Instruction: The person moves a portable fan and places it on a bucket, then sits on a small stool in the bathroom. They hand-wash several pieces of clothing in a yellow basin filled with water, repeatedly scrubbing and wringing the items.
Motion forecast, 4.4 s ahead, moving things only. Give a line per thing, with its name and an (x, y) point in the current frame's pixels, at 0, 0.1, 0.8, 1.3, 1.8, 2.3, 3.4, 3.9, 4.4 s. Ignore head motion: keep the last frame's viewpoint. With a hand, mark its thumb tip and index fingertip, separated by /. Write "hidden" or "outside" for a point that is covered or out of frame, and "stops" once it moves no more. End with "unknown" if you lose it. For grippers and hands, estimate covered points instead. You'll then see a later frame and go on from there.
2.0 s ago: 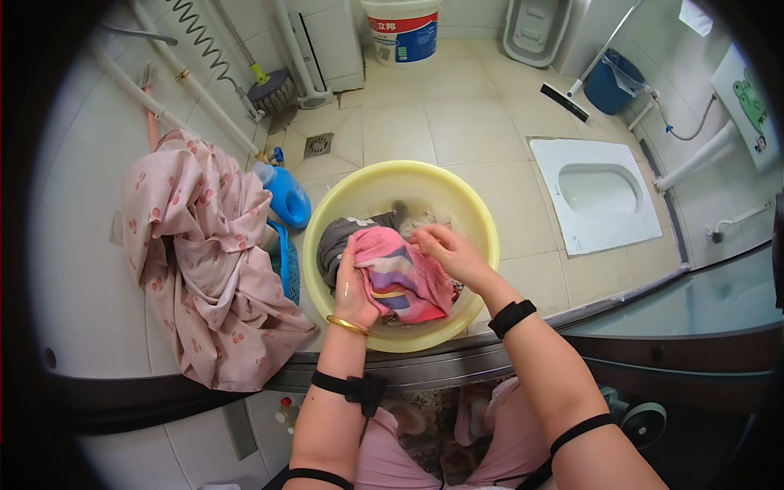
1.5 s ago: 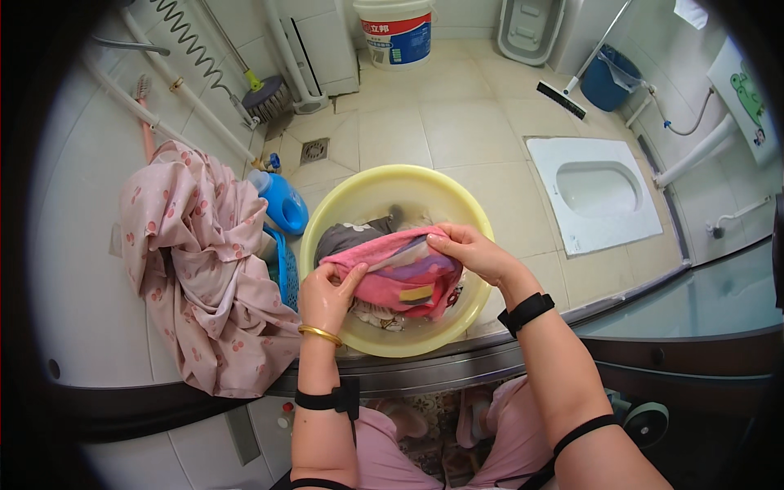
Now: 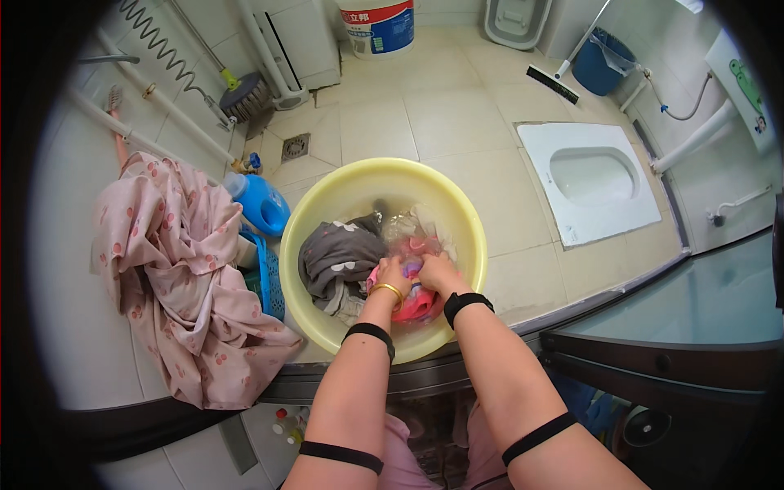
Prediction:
pink patterned garment: (412, 284) (414, 286) (376, 288) (410, 280) (390, 290) (405, 269) (366, 290) (429, 269) (395, 300)
left hand: (412, 279)/(400, 259) (411, 278)/(399, 259) (350, 254)/(362, 251) (354, 260)/(373, 267) (347, 250)/(378, 250) (347, 258)/(370, 254) (322, 267)/(341, 262) (362, 265)/(377, 263) (384, 274)/(388, 273)
right hand: (424, 270)/(424, 257) (425, 268)/(424, 253) (372, 253)/(384, 250) (351, 266)/(364, 275) (387, 242)/(401, 257) (339, 272)/(353, 270) (339, 264)/(353, 273) (351, 271)/(359, 272) (371, 233)/(391, 262)

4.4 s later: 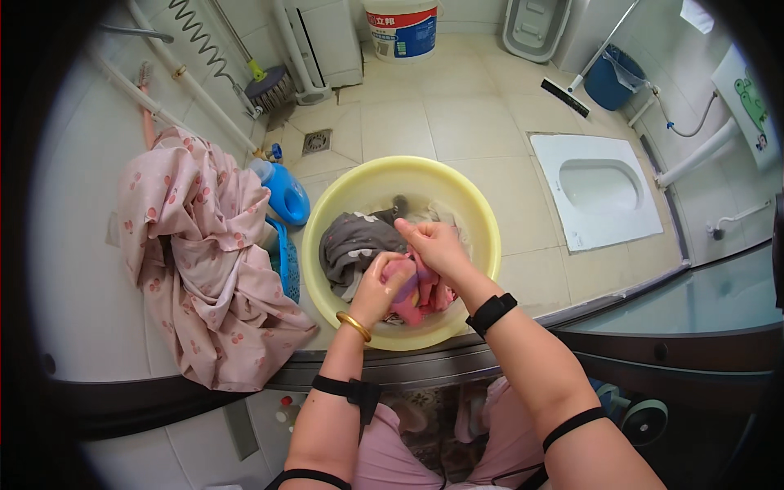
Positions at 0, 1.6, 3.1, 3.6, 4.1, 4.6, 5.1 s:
pink patterned garment: (416, 288) (431, 254) (408, 258) (406, 278) (387, 277) (405, 255) (436, 257)
left hand: (409, 262)/(410, 263) (377, 247)/(399, 256) (363, 256)/(383, 255) (368, 245)/(380, 244) (344, 244)/(348, 237) (337, 244)/(347, 246) (377, 247)/(401, 245)
right hand: (398, 223)/(414, 252) (388, 250)/(402, 254) (363, 270)/(376, 267) (414, 222)/(421, 233) (404, 281)/(401, 263) (357, 282)/(352, 257) (375, 256)/(385, 253)

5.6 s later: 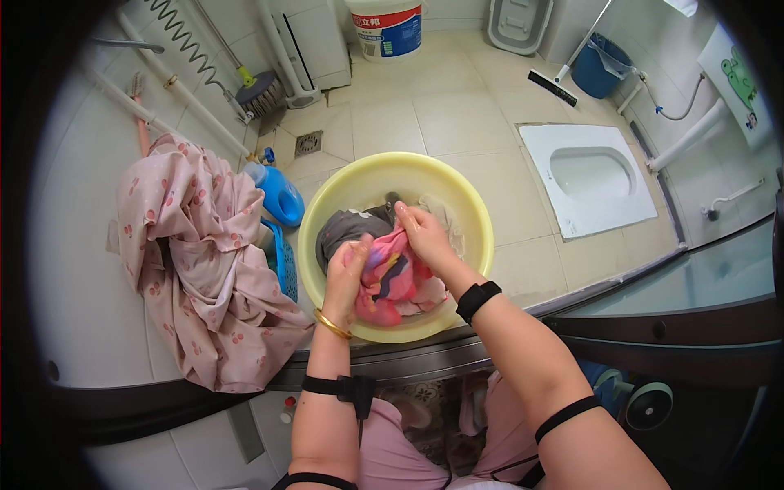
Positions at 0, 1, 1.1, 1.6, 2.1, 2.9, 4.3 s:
pink patterned garment: (392, 276) (380, 273) (380, 262) (399, 281) (405, 273) (387, 273) (410, 276)
left hand: (373, 243)/(380, 252) (344, 237)/(360, 233) (342, 246)/(364, 237) (351, 238)/(372, 243) (395, 255)/(377, 254) (331, 240)/(355, 241) (355, 244)/(368, 231)
right hand: (396, 211)/(396, 233) (380, 235)/(366, 228) (344, 267)/(340, 256) (384, 233)/(394, 242) (393, 212)/(396, 217) (334, 286)/(332, 254) (339, 264)/(352, 253)

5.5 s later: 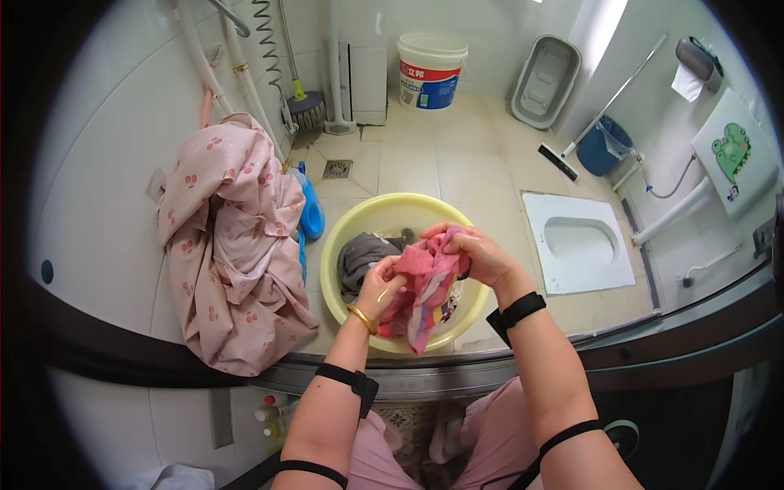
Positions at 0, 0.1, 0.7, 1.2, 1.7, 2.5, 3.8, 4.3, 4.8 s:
pink patterned garment: (424, 282) (425, 275) (408, 264) (426, 233) (431, 247) (382, 283) (384, 291) (418, 286) (419, 278)
left hand: (410, 276)/(409, 260) (404, 264)/(402, 254) (360, 231)/(371, 223) (436, 277)/(404, 233) (406, 272)/(382, 247) (402, 258)/(420, 256) (403, 259)/(417, 267) (410, 252)/(422, 253) (385, 261)/(428, 255)
right hand: (451, 246)/(427, 237) (456, 231)/(432, 220) (429, 202)/(417, 191) (415, 157)/(413, 158) (472, 177)/(465, 176) (403, 268)/(417, 265) (403, 275)/(414, 274) (437, 257)/(437, 264) (445, 259)/(438, 250)

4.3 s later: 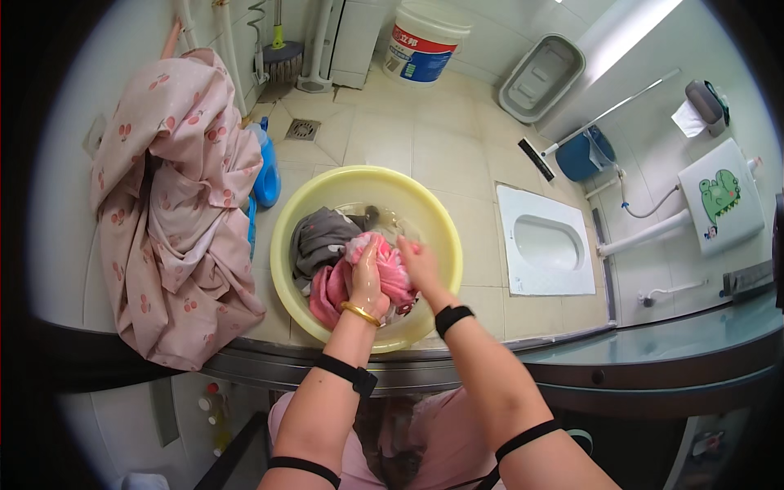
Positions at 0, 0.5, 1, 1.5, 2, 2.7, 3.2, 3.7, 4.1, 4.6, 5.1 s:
pink patterned garment: (374, 274) (378, 268) (341, 283) (335, 283) (373, 244) (338, 272) (360, 277) (372, 271) (364, 269) (346, 270) (362, 264)
left hand: (369, 235)/(383, 238) (341, 245)/(391, 242) (366, 244)/(390, 246) (359, 245)/(371, 249) (370, 240)/(377, 235) (369, 249)/(388, 248) (364, 256)/(386, 255) (339, 236)/(349, 229) (369, 258)/(366, 248) (367, 264)/(347, 264) (348, 237)/(349, 233)
right hand: (399, 244)/(396, 251) (411, 250)/(403, 238) (371, 264)/(381, 248) (369, 258)/(380, 253) (447, 203)/(435, 212) (372, 261)/(384, 266) (382, 264)/(391, 268) (408, 286)/(414, 236) (400, 265)/(396, 258) (390, 284)/(388, 281) (405, 251)/(399, 230)

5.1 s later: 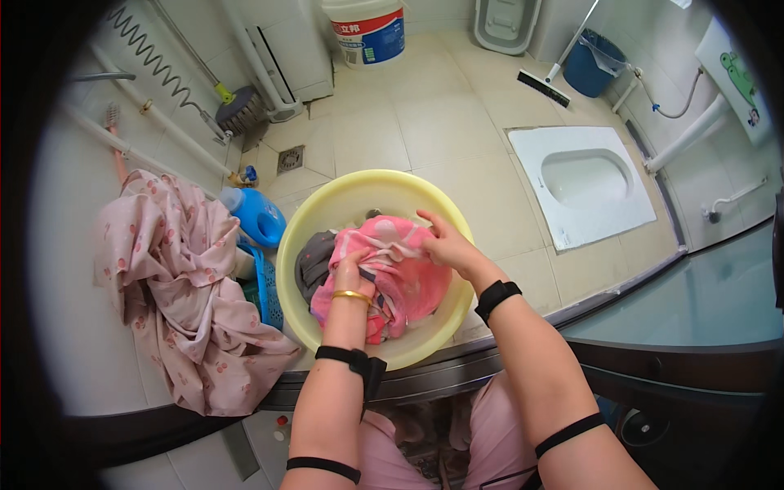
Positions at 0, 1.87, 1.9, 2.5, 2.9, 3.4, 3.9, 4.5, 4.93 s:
pink patterned garment: (390, 269) (366, 275) (369, 271) (365, 265) (380, 278) (380, 284) (363, 282) (390, 290) (362, 283)
left hand: (368, 247)/(370, 240) (333, 245)/(347, 232) (329, 242)/(343, 229) (332, 248)/(353, 238) (333, 250)/(360, 238) (350, 260)/(369, 255) (363, 270)/(384, 262) (347, 267)/(376, 260) (381, 273)/(398, 265)
right hand: (426, 244)/(416, 223) (393, 276)/(387, 259) (407, 270)/(400, 254) (361, 259)/(372, 256) (388, 257)/(394, 249) (377, 244)/(382, 242) (357, 281)/(365, 270) (413, 245)/(410, 241) (353, 298)/(367, 285)

